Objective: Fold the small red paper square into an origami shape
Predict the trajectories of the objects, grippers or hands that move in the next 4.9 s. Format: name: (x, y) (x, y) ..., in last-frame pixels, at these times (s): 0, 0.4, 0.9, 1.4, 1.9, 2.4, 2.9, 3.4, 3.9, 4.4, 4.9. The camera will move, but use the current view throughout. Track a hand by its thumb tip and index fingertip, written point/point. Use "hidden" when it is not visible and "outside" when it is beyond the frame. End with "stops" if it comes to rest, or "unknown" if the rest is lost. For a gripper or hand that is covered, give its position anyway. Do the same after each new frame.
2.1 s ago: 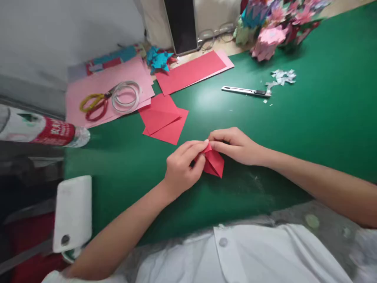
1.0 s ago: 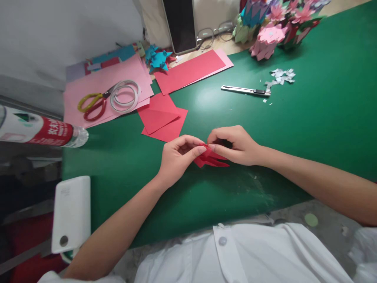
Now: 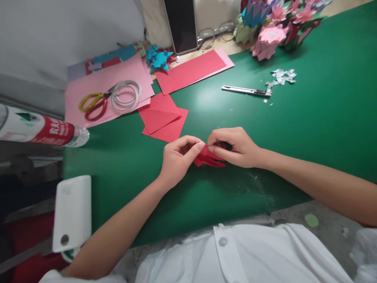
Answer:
small red folded origami paper: (208, 157) (208, 158) (213, 160) (204, 139) (209, 140) (209, 141) (210, 149) (210, 155) stops
left hand: (204, 144)/(203, 148) (205, 147)/(201, 152) (209, 155)/(209, 159) (200, 141)/(199, 141) (200, 140)/(205, 132) (199, 141)/(205, 132) (204, 144)/(209, 141) (204, 144)/(210, 145) (204, 145)/(208, 150) (202, 143)/(209, 145) (205, 147)/(206, 143)
right hand: (210, 147)/(215, 152) (210, 148)/(216, 153) (209, 150)/(213, 154) (210, 150)/(209, 137) (212, 139)/(210, 130) (216, 135)/(210, 128) (217, 140)/(208, 139) (216, 141)/(207, 146) (215, 141)/(206, 144) (211, 151)/(203, 150) (203, 163)/(196, 146)

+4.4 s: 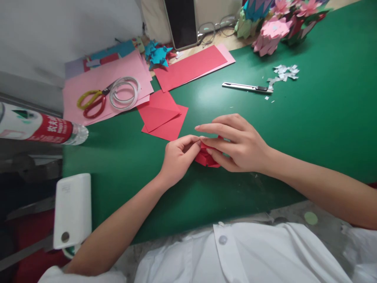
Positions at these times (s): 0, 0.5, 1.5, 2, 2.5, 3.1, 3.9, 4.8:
small red folded origami paper: (207, 156) (206, 153) (211, 152) (210, 149) (209, 148) (209, 151) (211, 160) (215, 164)
left hand: (202, 141)/(208, 142) (205, 145)/(206, 141) (210, 148)/(208, 146) (210, 149)/(205, 145) (207, 147)/(204, 134) (210, 148)/(206, 140) (209, 148)/(203, 156) (214, 158)/(202, 168)
right hand: (211, 149)/(202, 148) (203, 161)/(196, 144) (215, 140)/(217, 145) (212, 139)/(210, 140) (211, 141)/(213, 144) (212, 142)/(213, 148) (213, 148)/(216, 153) (211, 152)/(215, 157)

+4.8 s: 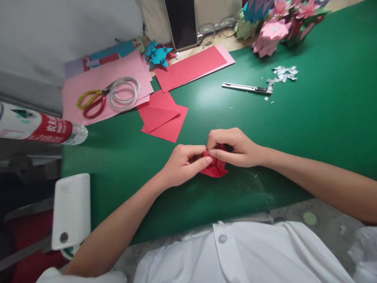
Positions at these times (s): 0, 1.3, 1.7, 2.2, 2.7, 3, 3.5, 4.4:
small red folded origami paper: (215, 164) (205, 145) (205, 147) (204, 147) (205, 152) stops
left hand: (213, 159)/(202, 168) (202, 150)/(203, 154) (202, 144)/(205, 143) (197, 138)/(201, 141) (199, 142)/(201, 140) (198, 145)/(204, 139) (196, 148)/(206, 143) (202, 144)/(209, 136)
right hand: (211, 152)/(214, 157) (214, 140)/(219, 151) (210, 137)/(222, 149) (210, 138)/(221, 149) (205, 143)/(218, 152) (207, 145)/(220, 154) (207, 145)/(218, 154) (208, 140)/(216, 152)

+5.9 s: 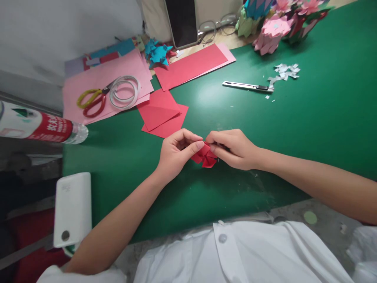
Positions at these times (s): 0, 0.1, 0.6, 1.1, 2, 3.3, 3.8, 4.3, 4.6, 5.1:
small red folded origami paper: (205, 156) (205, 155) (203, 155) (201, 156) (210, 149) (213, 149) (213, 149) (208, 142) (209, 145) (210, 150)
left hand: (205, 143)/(200, 142) (206, 143)/(203, 141) (204, 141)/(200, 146) (203, 140)/(198, 148) (203, 140)/(203, 139) (207, 145)/(205, 144) (207, 148)/(205, 145) (205, 145)/(201, 145) (208, 144)/(204, 147) (208, 148)/(203, 155)
right hand: (212, 146)/(214, 153) (212, 146)/(214, 153) (208, 152)/(209, 153) (205, 156)/(207, 154) (210, 140)/(211, 145) (212, 138)/(215, 145) (209, 138)/(213, 144) (213, 130)/(221, 145) (209, 135)/(219, 148) (209, 140)/(221, 153)

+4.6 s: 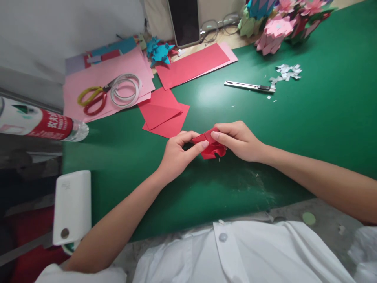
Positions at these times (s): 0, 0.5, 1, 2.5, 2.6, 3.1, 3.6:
small red folded origami paper: (210, 145) (212, 149) (211, 150) (207, 143) (206, 141) (204, 143) (202, 146)
left hand: (209, 143)/(205, 146) (209, 147)/(204, 154) (204, 140)/(202, 152) (204, 142)/(201, 129) (202, 140)/(200, 137) (203, 145)/(204, 136) (200, 148)/(205, 141)
right hand: (211, 134)/(221, 148) (210, 139)/(222, 152) (211, 139)/(225, 150) (212, 135)/(206, 129) (213, 135)/(206, 126) (211, 142)/(203, 138) (211, 144)/(208, 143)

